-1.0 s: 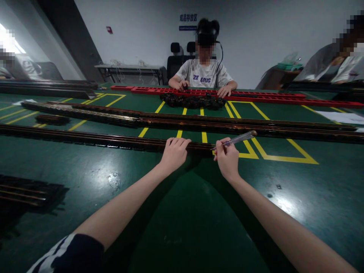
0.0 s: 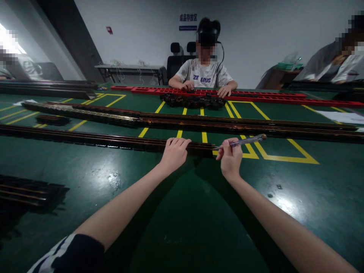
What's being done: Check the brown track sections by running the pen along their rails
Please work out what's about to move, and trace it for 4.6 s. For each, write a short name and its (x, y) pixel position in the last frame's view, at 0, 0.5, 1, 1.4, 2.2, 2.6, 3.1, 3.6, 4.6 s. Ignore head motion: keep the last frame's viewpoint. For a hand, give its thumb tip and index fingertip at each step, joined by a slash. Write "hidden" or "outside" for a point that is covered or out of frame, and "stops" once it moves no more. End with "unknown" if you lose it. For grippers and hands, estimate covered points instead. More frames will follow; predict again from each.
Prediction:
purple pen-like tool: (242, 142) (241, 141) (243, 141) (244, 147) (211, 153) (211, 153) (210, 153) stops
long brown track section: (97, 140) (97, 140) (96, 140) (96, 140) (97, 139) (100, 138) (108, 139) (119, 141) (130, 142)
right hand: (224, 139)/(224, 146) (224, 139)/(223, 145) (227, 138)/(226, 145) (227, 138)/(226, 144) (204, 150)/(209, 149) (214, 151)/(210, 148) (208, 151)/(209, 148) (212, 152)/(207, 147) (206, 152)/(206, 149)

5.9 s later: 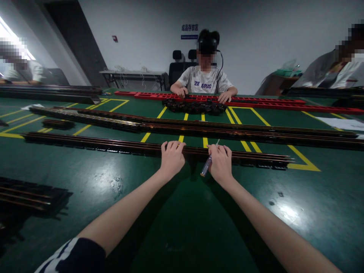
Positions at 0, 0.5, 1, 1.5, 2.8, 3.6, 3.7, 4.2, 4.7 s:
purple pen-like tool: (208, 162) (210, 162) (210, 161) (214, 160) (212, 159) (213, 158) (213, 159) (210, 161) (216, 158)
long brown track section: (151, 149) (158, 150) (158, 150) (171, 151) (184, 152) (190, 152) (191, 153) (200, 153) (209, 154)
right hand: (213, 157)/(206, 155) (208, 158)/(207, 156) (208, 156)/(208, 155) (213, 157)/(213, 155) (208, 156)/(211, 154) (211, 156)/(212, 153) (214, 157)/(212, 153) (208, 157)/(208, 155) (217, 158)/(214, 153)

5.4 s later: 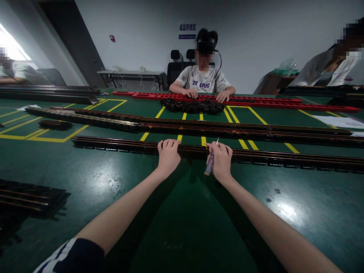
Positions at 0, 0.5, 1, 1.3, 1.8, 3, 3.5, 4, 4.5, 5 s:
long brown track section: (212, 153) (220, 154) (232, 155) (233, 156) (242, 157) (254, 158) (257, 157) (260, 157) (266, 158) (271, 159)
right hand: (212, 152)/(208, 154) (208, 156)/(208, 154) (215, 157)/(212, 155) (208, 156)/(208, 154) (216, 157)/(213, 153) (212, 159)/(208, 153) (207, 156)/(206, 154) (210, 155)/(205, 151) (206, 156)/(203, 149) (210, 155)/(207, 151)

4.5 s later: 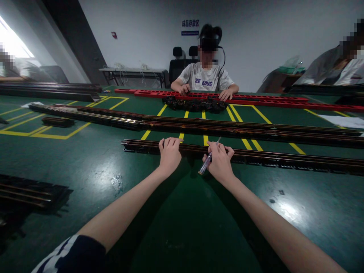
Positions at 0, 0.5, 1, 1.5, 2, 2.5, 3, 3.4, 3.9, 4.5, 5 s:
purple pen-like tool: (209, 159) (210, 156) (209, 157) (209, 155) (211, 157) (209, 157) (211, 156) (211, 157) (211, 155) (181, 131) (168, 132)
long brown track section: (271, 159) (276, 159) (285, 160) (287, 159) (302, 161) (301, 160) (298, 161) (291, 160) (273, 159) (256, 157) (250, 154)
left hand: (174, 148)/(183, 141) (173, 149)/(183, 141) (174, 148)/(182, 141) (173, 148)/(182, 141) (173, 149)/(183, 142) (173, 148)/(183, 143) (159, 141)/(169, 134) (140, 135)/(147, 138) (148, 136)/(152, 146) stops
right hand: (208, 155)/(206, 148) (212, 154)/(209, 151) (210, 159)/(209, 152) (206, 153)/(209, 150) (217, 157)/(210, 152) (211, 158)/(209, 153) (208, 155)/(209, 150) (208, 155)/(209, 153) (206, 149)/(205, 147) (162, 127)/(165, 137) (154, 135)/(159, 139)

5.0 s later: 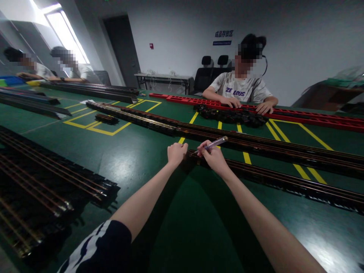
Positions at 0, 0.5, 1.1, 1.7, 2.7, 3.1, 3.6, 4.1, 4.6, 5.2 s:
purple pen-like tool: (212, 145) (212, 147) (211, 148) (211, 148) (213, 147) (216, 148) (226, 149) (227, 148) stops
long brown track section: (320, 190) (319, 192) (319, 193) (316, 193) (320, 192) (326, 194) (344, 198) (351, 200) (348, 199) (349, 199)
left hand: (184, 144)/(185, 153) (184, 144)/(185, 154) (184, 144)/(184, 152) (184, 144)/(184, 153) (184, 144)/(184, 153) (185, 143)/(185, 153) (188, 144)/(189, 150) (195, 152)/(198, 151) (197, 160)/(202, 154) (194, 157)/(202, 152)
right hand: (196, 146)/(200, 150) (196, 149)/(198, 151) (197, 150)/(198, 152) (198, 151)/(199, 153) (199, 149)/(200, 151) (203, 149)/(204, 152) (211, 150)/(212, 154) stops

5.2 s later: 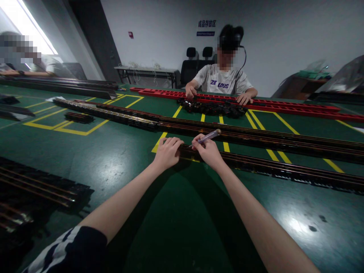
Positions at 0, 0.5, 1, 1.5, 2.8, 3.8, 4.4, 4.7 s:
long brown track section: (304, 174) (302, 174) (302, 172) (301, 173) (296, 173) stops
left hand: (176, 151)/(184, 145) (173, 151)/(182, 143) (176, 150)/(184, 143) (184, 151)/(184, 143) (173, 151)/(182, 142) (185, 154)/(187, 144) stops

